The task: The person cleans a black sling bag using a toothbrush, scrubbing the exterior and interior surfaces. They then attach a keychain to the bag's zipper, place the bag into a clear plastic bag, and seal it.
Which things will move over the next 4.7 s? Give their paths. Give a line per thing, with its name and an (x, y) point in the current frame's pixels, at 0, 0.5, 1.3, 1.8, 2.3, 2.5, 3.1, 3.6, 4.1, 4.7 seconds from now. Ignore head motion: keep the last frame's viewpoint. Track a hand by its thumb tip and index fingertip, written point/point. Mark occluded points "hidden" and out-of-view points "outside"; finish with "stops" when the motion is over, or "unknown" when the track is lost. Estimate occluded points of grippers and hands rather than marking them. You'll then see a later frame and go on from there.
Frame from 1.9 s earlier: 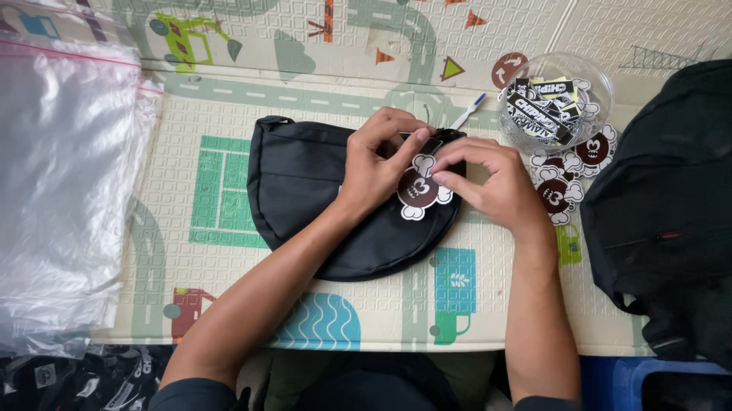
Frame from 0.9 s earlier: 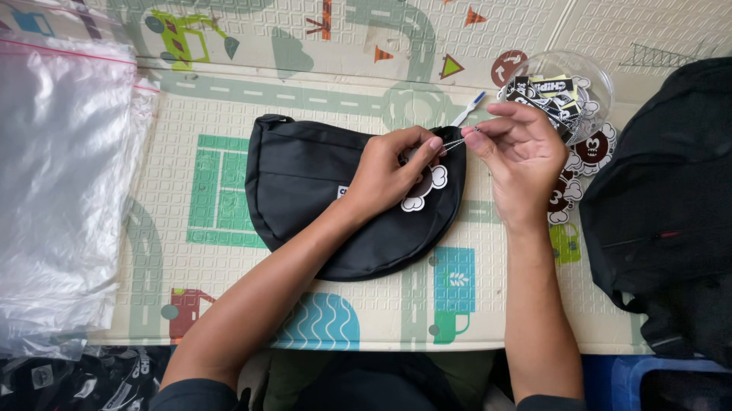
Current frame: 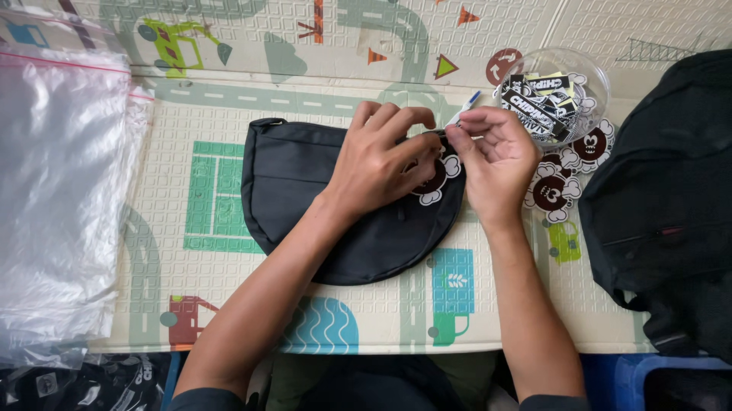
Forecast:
skull and crossbones keychain tag: (430, 175) (426, 182) (437, 172) (436, 172) (433, 184) (441, 184) (442, 166) (436, 166) (438, 171) (442, 170)
left hand: (438, 146)/(437, 145) (429, 146)/(428, 144) (431, 148)/(432, 146) (423, 142)/(427, 143) (442, 155)/(430, 162) (441, 149)/(438, 150) (434, 139)/(440, 128) (429, 144)/(431, 128) (426, 139)/(427, 132) (421, 136)/(427, 119)
right hand: (449, 125)/(467, 116) (440, 124)/(440, 120) (450, 125)/(458, 114) (449, 127)/(459, 118) (435, 133)/(440, 123) (441, 130)/(446, 117) (441, 126)/(445, 129) (436, 130)/(439, 125) (433, 133)/(439, 114) (442, 132)/(443, 134)

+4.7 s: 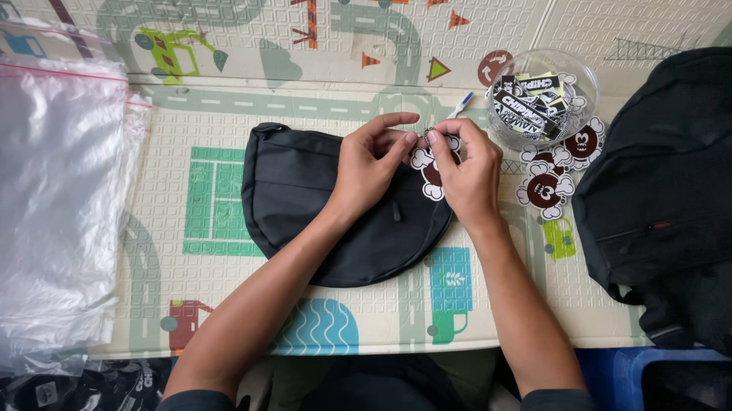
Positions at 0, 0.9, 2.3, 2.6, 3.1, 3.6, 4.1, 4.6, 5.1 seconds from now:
skull and crossbones keychain tag: (436, 169) (432, 171) (407, 170) (408, 180) (410, 178) (415, 183) stops
clear plastic bag with red strip: (60, 205) (60, 205) (60, 205) (60, 205) (60, 205) (60, 205) (60, 205) (61, 196) (143, 112)
left hand: (415, 136)/(420, 120) (400, 124)/(403, 114) (383, 131)/(377, 134) (386, 135)/(379, 136) (382, 140)/(372, 139) (380, 129)/(370, 124) (250, 136)/(254, 109) (130, 148)/(133, 147) (187, 152)/(182, 155)
right hand: (435, 131)/(436, 133) (412, 141)/(419, 139) (443, 163)/(442, 164) (407, 170)/(416, 128) (414, 164)/(408, 137) (365, 200)/(377, 147) (370, 179)/(358, 151) (320, 230)/(302, 194) (321, 185)/(312, 179)

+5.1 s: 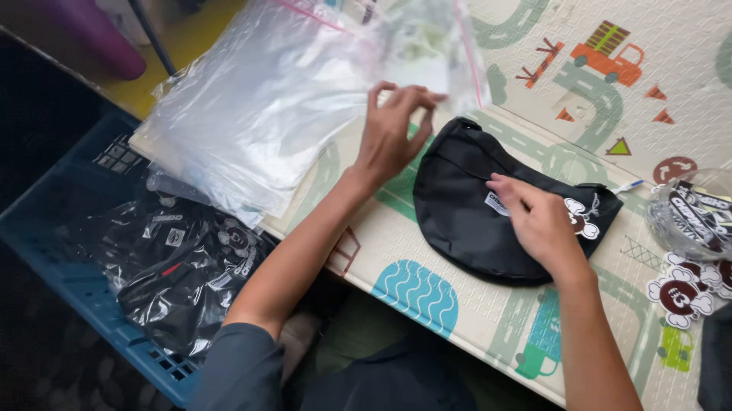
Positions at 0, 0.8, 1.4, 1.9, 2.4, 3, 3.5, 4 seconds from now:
black sling bag: (498, 205) (498, 205) (498, 205) (498, 205) (498, 205) (498, 205) (496, 218) (575, 202)
skull and crossbones keychain tag: (576, 219) (576, 219) (576, 219) (576, 219) (576, 219) (576, 219) (576, 219) (645, 266)
clear plastic bag with red strip: (383, 74) (454, 132) (464, 137) (467, 132) (469, 130) (462, 126) (456, 97) (451, 100)
left hand: (429, 113)/(430, 113) (537, 170)/(507, 175) (542, 166)/(536, 171) (548, 167)/(538, 170) (542, 162)/(537, 166) (520, 120)/(515, 121) (493, 127)/(524, 119) (462, 104)/(494, 91)
right hand: (505, 185)/(487, 180) (528, 181)/(518, 184) (529, 184)/(520, 189) (533, 182)/(522, 191) (535, 178)/(530, 180) (555, 178)/(548, 188) (503, 167)/(524, 150) (624, 166)/(618, 163)

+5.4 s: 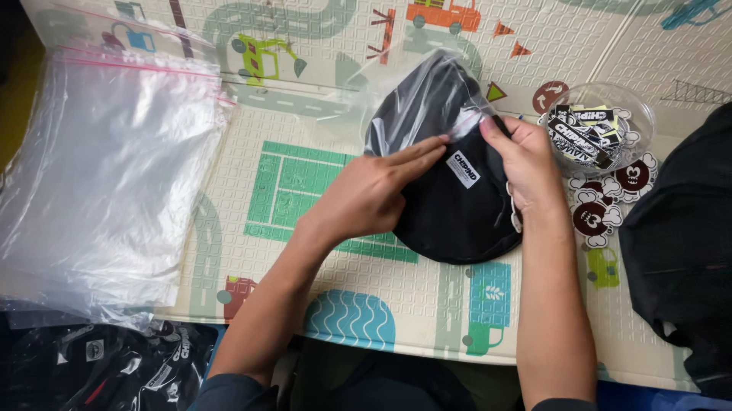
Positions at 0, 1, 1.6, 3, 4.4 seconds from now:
black sling bag: (452, 166) (433, 196) (422, 184) (395, 139) (395, 95)
skull and crossbones keychain tag: (515, 211) (502, 218) (479, 209) (470, 153) (456, 132)
clear plastic bag with red strip: (383, 103) (324, 136) (320, 134) (300, 97) (355, 82)
left hand: (392, 196)/(451, 151) (393, 181)/(400, 179) (408, 178)/(426, 166) (362, 151)/(362, 59) (403, 185)/(444, 109)
right hand: (476, 118)/(471, 125) (467, 179)/(469, 157) (443, 158)/(436, 144) (469, 155)/(487, 128) (435, 135)/(444, 107)

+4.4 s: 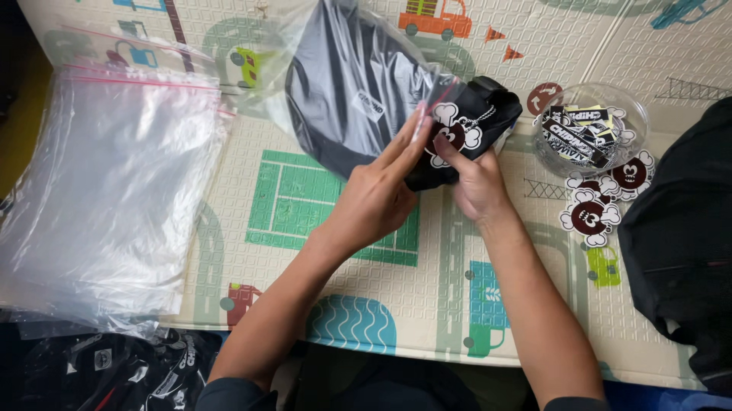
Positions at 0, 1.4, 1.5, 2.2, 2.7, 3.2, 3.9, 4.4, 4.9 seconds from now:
black sling bag: (389, 103) (368, 149) stops
skull and crossbones keychain tag: (451, 137) (430, 158) stops
clear plastic bag with red strip: (349, 91) (359, 153) stops
black rectangular Chipind sticker: (572, 140) (572, 140) (572, 140) (563, 133) (579, 128) (580, 125) (590, 109) (599, 104) (618, 99)
left hand: (400, 190)/(436, 115) (446, 198)/(436, 132) (448, 205)/(439, 139) (440, 200)/(439, 155) stops
right hand: (430, 140)/(439, 113) (457, 140)/(456, 158) (479, 142)/(471, 143) (589, 126)/(583, 113) (571, 135)/(575, 116) (576, 123)/(573, 122) (605, 110)/(602, 99) (551, 138)/(560, 130) (592, 126)/(590, 122)

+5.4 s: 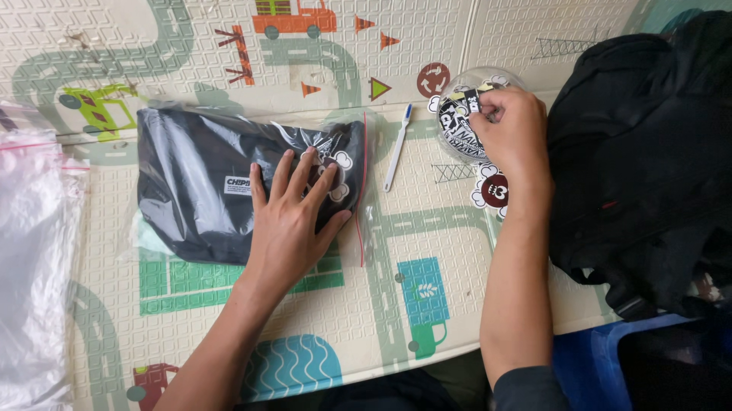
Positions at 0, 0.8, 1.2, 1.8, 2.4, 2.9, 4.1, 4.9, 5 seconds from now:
black sling bag: (246, 185) (246, 185) (246, 185) (246, 185) (233, 187) (210, 195) stops
skull and crossbones keychain tag: (326, 177) (326, 177) (326, 177) (326, 177) (324, 182) hidden (295, 179) stops
black Chipind Wear sticker with white border: hidden (507, 89) (531, 61) (437, 119) (319, 175) hidden (207, 254) stops
left hand: (346, 211)/(334, 168) (346, 212)/(334, 168) (348, 212)/(330, 165) (340, 198)/(329, 181) (323, 183)/(323, 174) (325, 186)/(324, 175) (364, 218)/(349, 160) (373, 231)/(363, 193) (372, 228)/(365, 197)
right hand: (476, 115)/(484, 125) (513, 83)/(510, 72) (552, 65)/(556, 62) (453, 97)/(446, 89) (338, 160)/(338, 148) (325, 196)/(322, 192) (368, 124)/(355, 142) (345, 140)/(341, 109) (344, 140)/(341, 112)

